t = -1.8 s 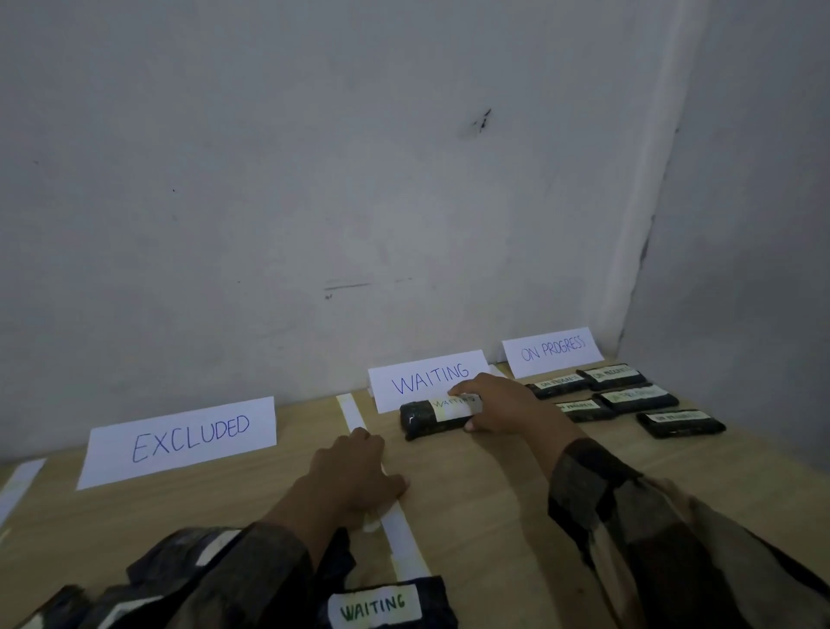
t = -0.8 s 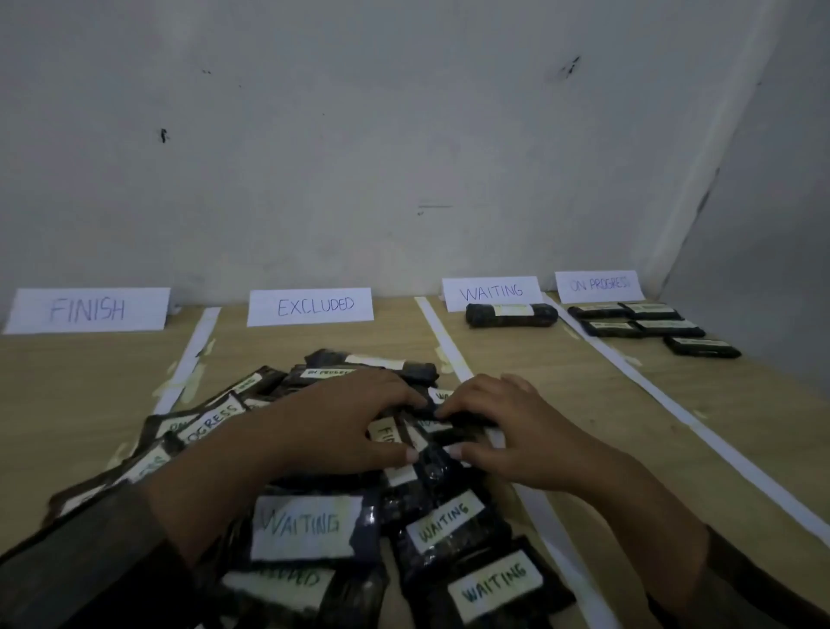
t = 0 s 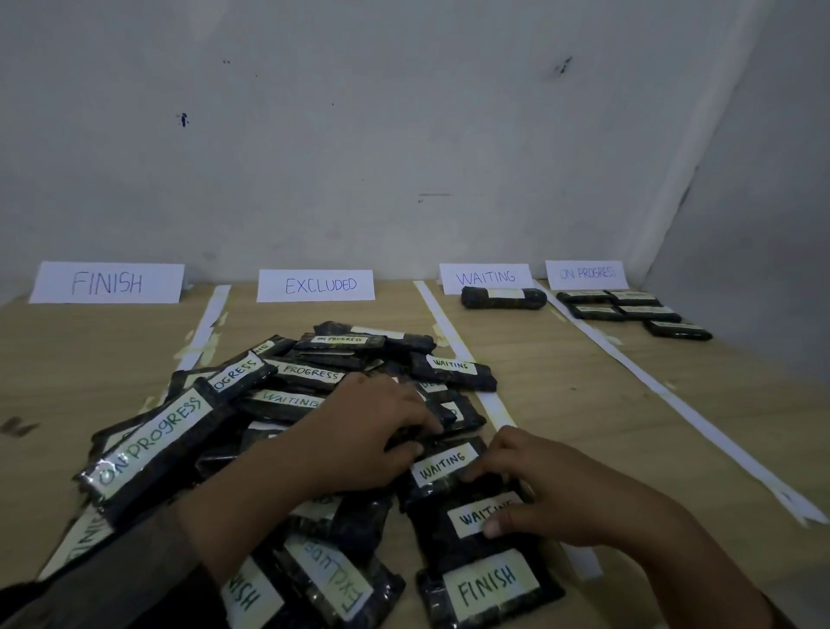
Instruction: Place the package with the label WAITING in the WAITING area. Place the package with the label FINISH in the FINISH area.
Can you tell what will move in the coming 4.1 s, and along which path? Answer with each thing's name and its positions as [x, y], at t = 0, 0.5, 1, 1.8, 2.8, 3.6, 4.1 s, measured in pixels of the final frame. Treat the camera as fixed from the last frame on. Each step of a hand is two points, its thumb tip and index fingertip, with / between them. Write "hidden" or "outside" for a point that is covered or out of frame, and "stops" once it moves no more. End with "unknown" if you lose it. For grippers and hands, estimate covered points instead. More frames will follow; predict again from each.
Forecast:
small flat black WAITING package: [445, 468] [470, 464] [472, 434] [568, 320] [539, 326] [544, 322] [544, 322]
left hand: [430, 442]/[452, 419] [468, 496]/[450, 461] [458, 416]/[455, 395] [530, 341]/[515, 303] [525, 355]/[505, 329] [511, 379]/[514, 349] [515, 535]/[492, 506]
right hand: [476, 527]/[450, 469] [476, 490]/[472, 457] [483, 475]/[468, 386] [576, 341]/[571, 291] [555, 334]/[543, 305] [524, 385]/[507, 359] [537, 590]/[487, 519]

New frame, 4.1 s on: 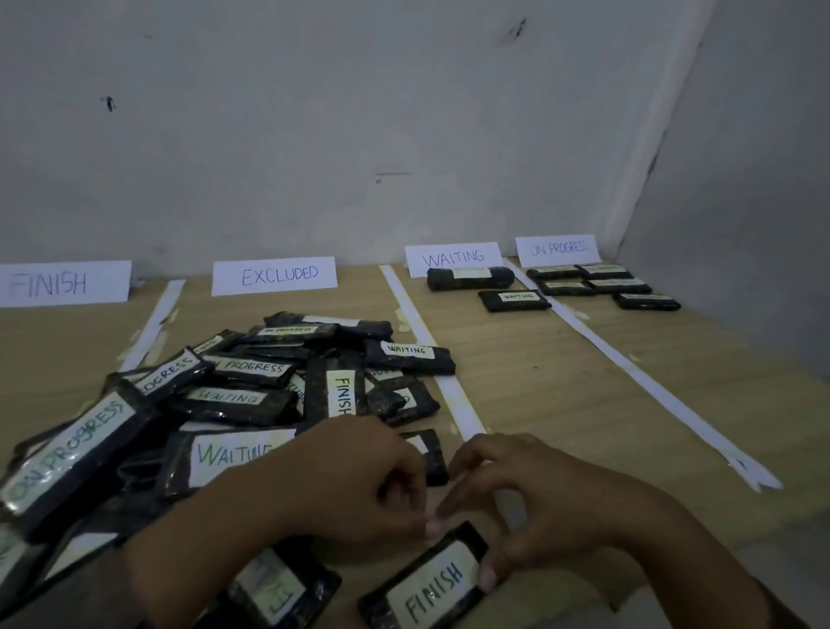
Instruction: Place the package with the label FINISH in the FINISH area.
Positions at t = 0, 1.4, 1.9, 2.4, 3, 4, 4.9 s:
black FINISH package: [428, 586] [371, 384] [235, 301] [87, 280] [65, 307] [98, 317] [98, 317]
left hand: [449, 525]/[432, 495] [318, 375]/[321, 332] [135, 365]/[130, 312] outside outside [9, 350]/[1, 328] [124, 366]/[147, 383]
right hand: [473, 578]/[427, 507] [381, 415]/[379, 352] [235, 329]/[244, 275] [88, 300]/[103, 262] [60, 319]/[85, 291] [86, 309]/[104, 281] [197, 429]/[202, 391]

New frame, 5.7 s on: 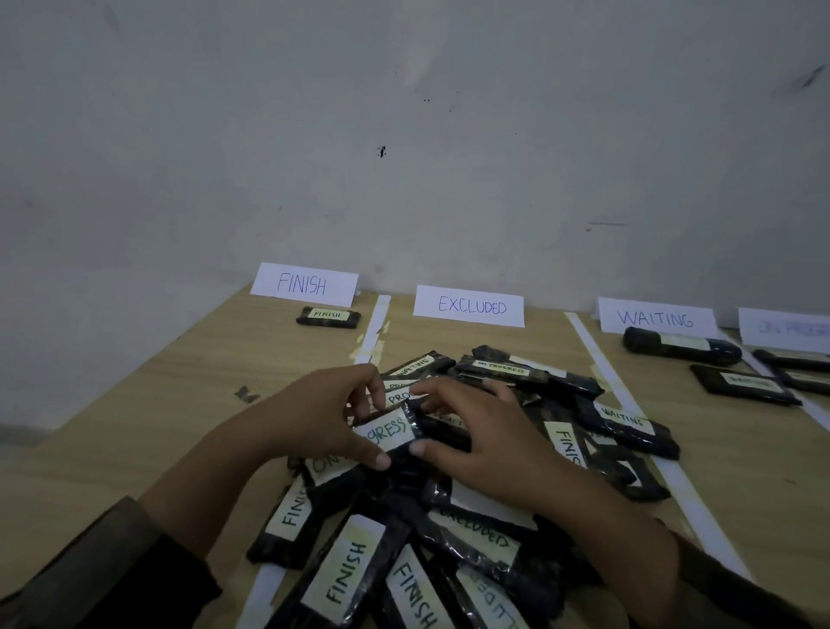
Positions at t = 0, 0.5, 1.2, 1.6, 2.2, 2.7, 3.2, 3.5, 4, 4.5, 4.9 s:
black ON PROGRESS package with green lettering: [367, 444] [424, 381] [676, 376] outside outside outside outside outside stops
left hand: [388, 464]/[382, 407] [401, 391]/[408, 366] [627, 398]/[620, 325] [781, 414]/[759, 350] outside outside/[825, 427] outside/[821, 429] outside/[827, 402] [751, 410]/[739, 372] [585, 426]/[587, 392] [526, 441]/[540, 420]
right hand: [406, 440]/[406, 385] [459, 394]/[465, 348] [688, 410]/[693, 341] outside outside outside outside outside [785, 412]/[770, 373] [628, 453]/[609, 410] [555, 501]/[538, 449]

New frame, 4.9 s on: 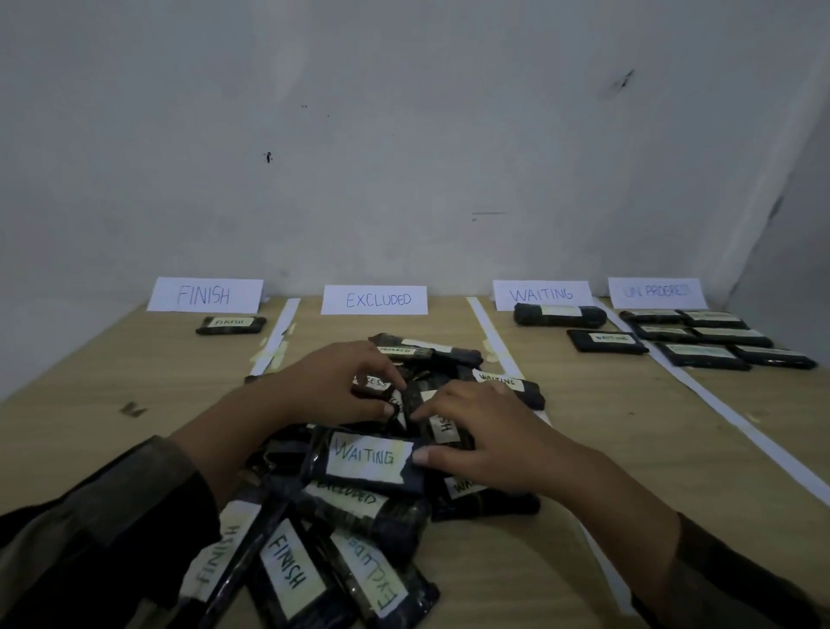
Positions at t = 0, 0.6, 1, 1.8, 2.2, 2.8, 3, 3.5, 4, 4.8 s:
black package with wide WAITING label: [368, 462] [383, 448] [395, 434] [385, 457] stops
long black WAITING package: hidden hidden hidden [350, 408] [355, 416] [371, 376] [419, 358] [550, 341] [558, 332] [535, 337]
left hand: [396, 408]/[408, 387] [376, 448]/[382, 423] [391, 425]/[395, 408] [325, 433]/[343, 393] [331, 436]/[334, 404] [354, 407]/[363, 336] [385, 384]/[387, 304] [491, 356]/[491, 301] [506, 339]/[506, 304] [493, 340]/[490, 314]
right hand: [409, 453]/[407, 413] [404, 467]/[410, 426] [417, 463]/[410, 389] [400, 438]/[399, 422] [375, 411]/[384, 389] [379, 401]/[384, 342] [430, 383]/[434, 327] [559, 361]/[566, 317] [568, 348]/[572, 314] [550, 347]/[543, 317]

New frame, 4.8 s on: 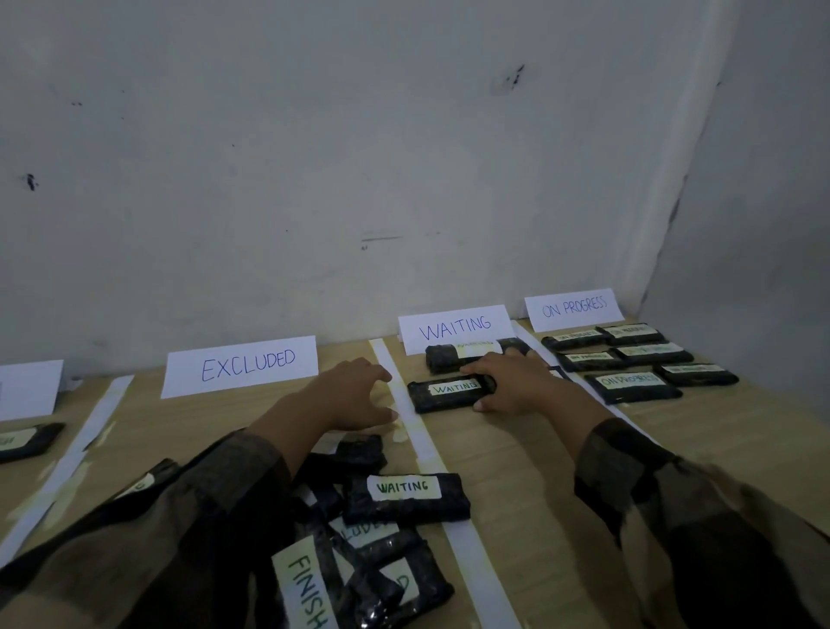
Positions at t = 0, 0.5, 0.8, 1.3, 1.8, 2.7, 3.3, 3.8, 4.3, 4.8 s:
slim black WAITING package: [406, 495] [406, 495] [406, 495] [375, 516] [383, 491] [580, 420] [564, 412] [565, 417] [575, 424] [575, 424]
left hand: [397, 411]/[393, 372] [375, 430]/[375, 379] [330, 483]/[345, 424] [326, 528]/[330, 463] [346, 473]/[350, 462] [516, 460]/[501, 406] [526, 462]/[501, 405] [524, 471]/[502, 404] [442, 596]/[441, 481] [308, 614]/[345, 568]
right hand: [470, 403]/[459, 362] [418, 415]/[412, 376] [391, 483]/[379, 437] [389, 537]/[369, 476] [399, 524]/[379, 459] [586, 446]/[572, 392] [576, 437]/[554, 392] [564, 431]/[547, 387] [459, 562]/[437, 508] outside/[368, 623]

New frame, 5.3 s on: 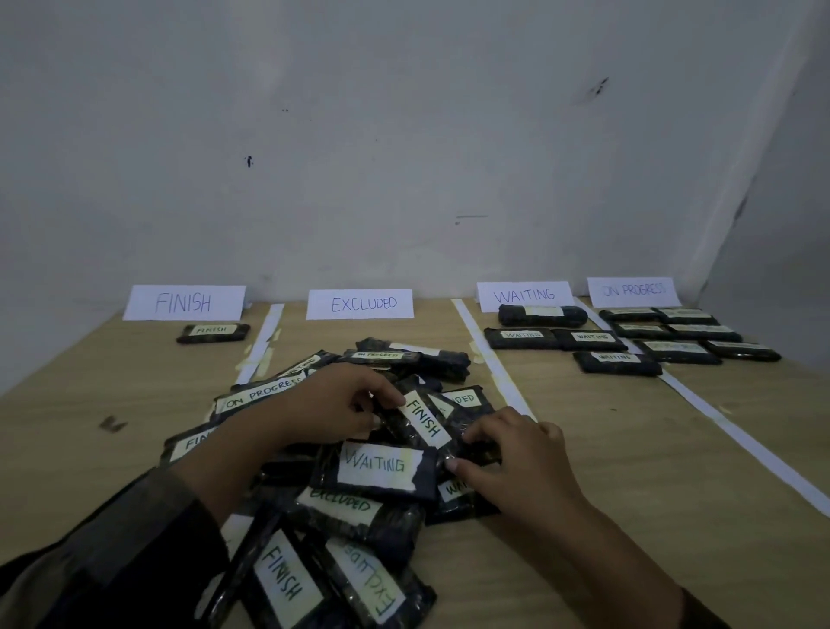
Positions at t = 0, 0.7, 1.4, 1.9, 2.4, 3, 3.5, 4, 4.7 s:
slim black ON PROGRESS package: [341, 386] [340, 386] [349, 381] [378, 347] [508, 342] [707, 365] [781, 376] [773, 374] [773, 369]
left hand: [374, 415]/[407, 400] [320, 407]/[321, 370] [342, 401]/[344, 362] [367, 343]/[373, 327] [473, 371]/[471, 306] [634, 380]/[618, 337] [745, 406]/[725, 367] [749, 406]/[731, 373] [742, 400]/[729, 369]
right hand: [443, 454]/[460, 436] [437, 410]/[442, 393] [366, 382]/[380, 363] [380, 369]/[391, 314] [513, 360]/[518, 315] [710, 380]/[713, 335] [798, 394]/[787, 355] [794, 388]/[779, 358] [787, 378]/[780, 349]

